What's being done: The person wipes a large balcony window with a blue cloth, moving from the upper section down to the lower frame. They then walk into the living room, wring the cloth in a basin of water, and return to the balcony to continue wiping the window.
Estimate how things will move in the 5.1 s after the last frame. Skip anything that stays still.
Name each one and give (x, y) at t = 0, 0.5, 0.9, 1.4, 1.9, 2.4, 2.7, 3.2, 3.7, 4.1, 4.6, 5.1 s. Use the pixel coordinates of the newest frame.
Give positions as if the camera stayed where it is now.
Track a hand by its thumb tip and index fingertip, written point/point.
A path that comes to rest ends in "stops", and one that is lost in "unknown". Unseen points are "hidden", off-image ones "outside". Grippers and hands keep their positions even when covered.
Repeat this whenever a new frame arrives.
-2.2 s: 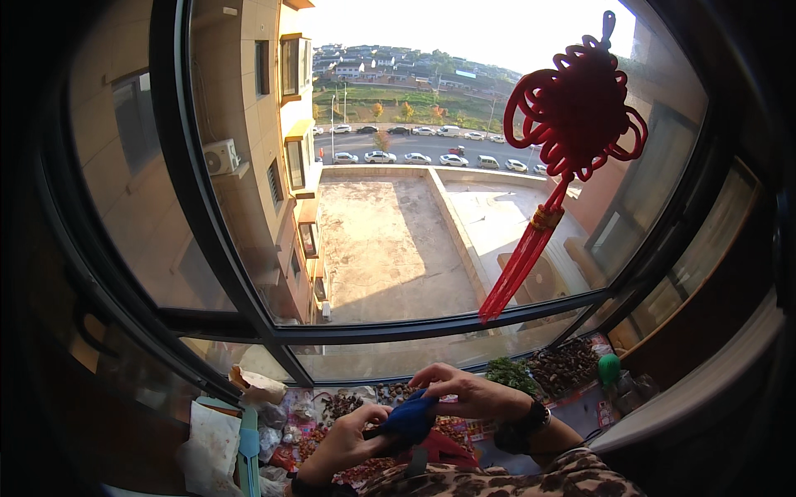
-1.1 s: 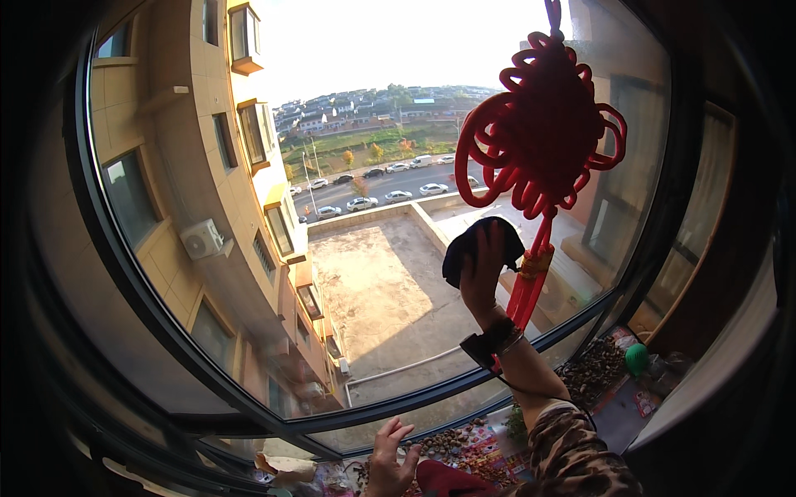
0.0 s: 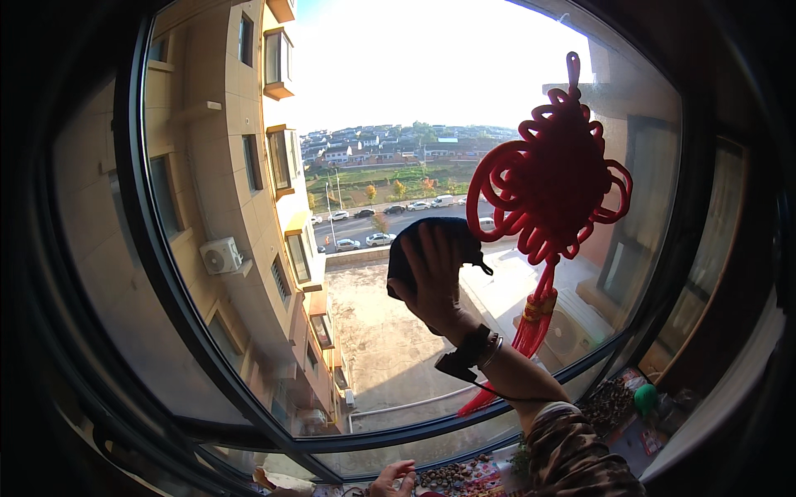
blue cloth: (432, 252) (405, 157) (498, 72) (400, 30) (356, 128) (343, 41) (284, 107) (216, 223) (341, 79) (280, 62) (271, 160) (276, 268)
left hand: (410, 476)/(409, 463) (335, 387)/(329, 364) (202, 404)/(200, 383) (252, 168)/(255, 131) (373, 199)/(371, 147) (295, 27)/outside (192, 57)/(195, 38) (234, 274)/(203, 237) (318, 108)/(321, 67) (222, 39)/(224, 23) (149, 155)/(147, 125) (288, 305)/(263, 270)
right hand: (396, 281)/(404, 244) (375, 167)/(371, 127) (472, 60)/(472, 37) (373, 3)/outside (338, 170)/(325, 138) (307, 8)/outside (192, 43)/(206, 19) (219, 259)/(195, 235) (323, 78)/(303, 51) (225, 21)/(223, 4) (153, 131)/(146, 111) (278, 292)/(253, 273)

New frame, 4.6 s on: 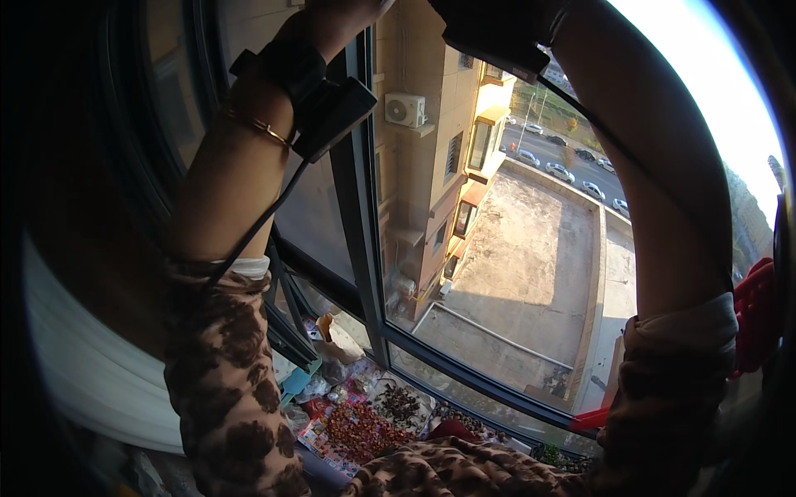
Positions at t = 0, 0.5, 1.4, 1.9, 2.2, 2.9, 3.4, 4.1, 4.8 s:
blue cloth: (572, 53) (514, 182) (506, 204) (383, 130) (391, 235) (610, 262) (673, 227) (636, 334) (500, 309)
left hand: outside (498, 229)/(498, 176) (500, 261)/(498, 218) (392, 176)/(375, 136) (411, 271)/(391, 237) (566, 295)/(589, 258) (614, 268)/(641, 231) (561, 374)/(593, 352) (498, 341)/(506, 325)
right hand: outside (497, 209)/(482, 171) (503, 241)/(496, 203) (386, 166)/(375, 130) (395, 259)/(381, 236) (577, 282)/(614, 258) (631, 245)/(682, 224) (621, 334)/(660, 332) (502, 326)/(485, 304)

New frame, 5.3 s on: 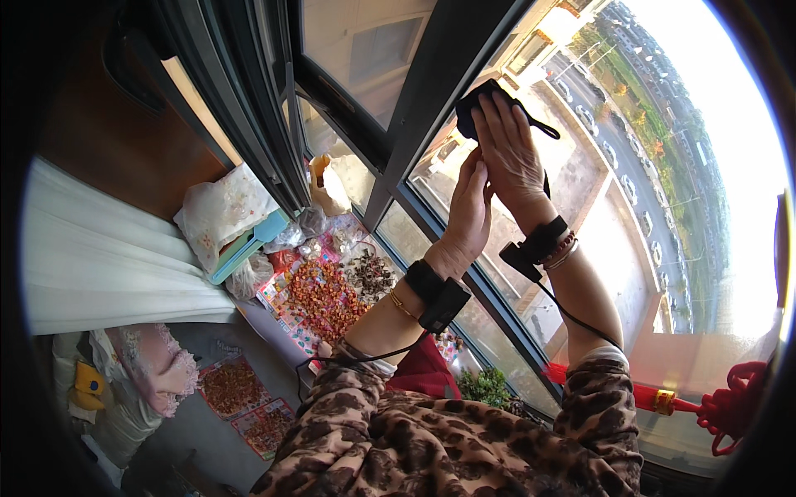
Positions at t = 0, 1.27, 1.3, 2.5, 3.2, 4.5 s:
blue cloth: (485, 109) (590, 158) (589, 158) (488, 303) (413, 206) (518, 389)
left hand: (476, 162)/(489, 145) (585, 199)/(597, 199) (583, 200)/(594, 196) (426, 260)/(431, 256) (402, 203)/(411, 207) (498, 359)/(496, 356)
right hand: (487, 148)/(479, 110) (577, 178)/(589, 135) (575, 181)/(586, 138) (480, 316)/(477, 290) (410, 231)/(411, 206) (531, 391)/(540, 383)

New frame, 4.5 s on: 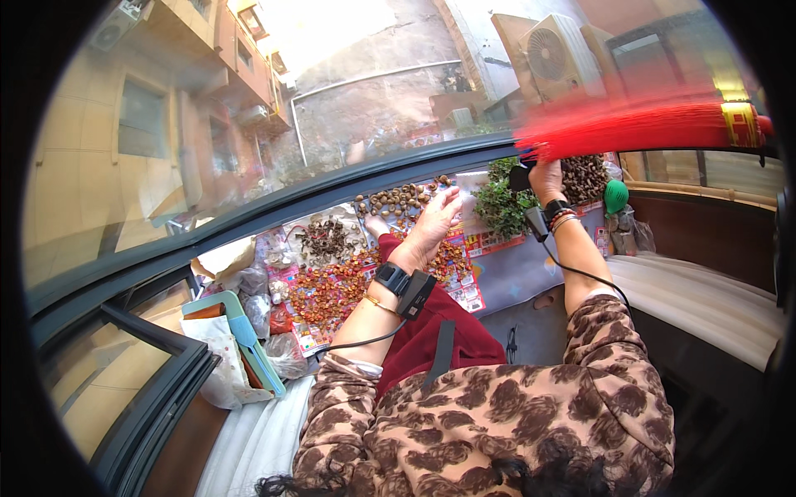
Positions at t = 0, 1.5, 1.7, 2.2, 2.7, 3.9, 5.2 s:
blue cloth: (525, 171) (568, 84) (538, 95) (345, 9) hidden (179, 166) (254, 244)
left hand: (459, 198)/(459, 189) (504, 163)/(487, 113) (479, 153)/(462, 111) (338, 70)/(353, 46) (192, 20)/outside unknown
right hand: (539, 160)/(537, 144) (559, 83)/(597, 82) (529, 95)/(558, 93) (336, 56)/(313, 21) unknown

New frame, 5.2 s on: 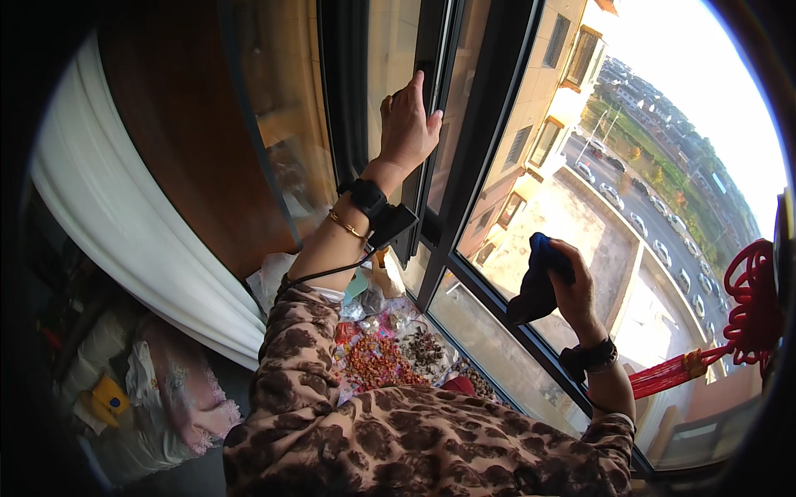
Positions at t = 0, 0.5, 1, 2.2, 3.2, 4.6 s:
blue cloth: (541, 278) (538, 285) (477, 290) (428, 318) (393, 393) (426, 464)
dark-framed window sash with handle: (400, 68) (398, 87) (383, 136) stops
right hand: (552, 271)/(553, 244) (549, 277)/(550, 251) (492, 283)/(485, 256) (443, 315)/(432, 291) (392, 402)/(384, 376) (424, 485)/(434, 457)

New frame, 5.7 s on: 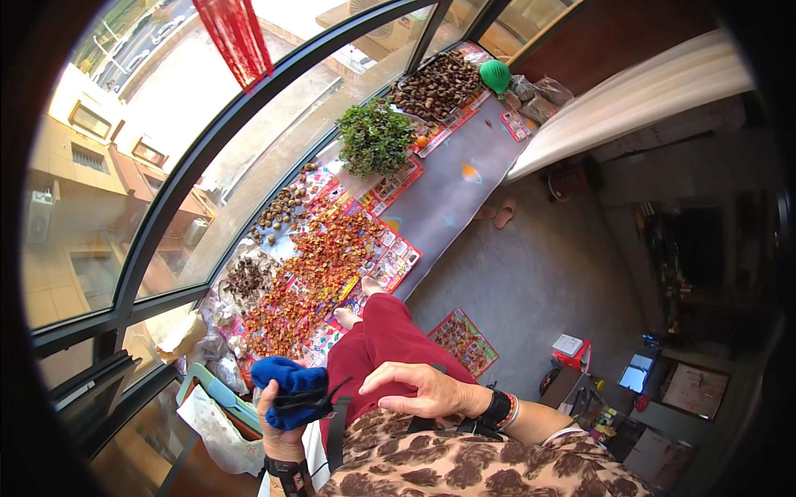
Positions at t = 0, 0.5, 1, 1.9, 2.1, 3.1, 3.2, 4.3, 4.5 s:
blue cloth: (290, 390) (318, 347) (437, 305) (531, 198) (528, 176) (574, 186) (572, 187) (579, 223) (565, 248)
left hand: (266, 381)/(287, 363) (299, 334)/(302, 335) (428, 294)/(430, 296) (521, 183)/(529, 184) (520, 163)/(525, 159) (566, 186)/(565, 177) (563, 187)/(562, 178) (576, 238)/(572, 228) (562, 266)/(554, 257)
right hand: (383, 407)/(364, 391) (432, 374)/(420, 364) (532, 332)/(527, 326) (593, 266)/(590, 263) (597, 245)/(595, 242) (594, 106)/(591, 99) (597, 103)/(597, 98) (535, 119)/(527, 119) (532, 135)/(524, 135)

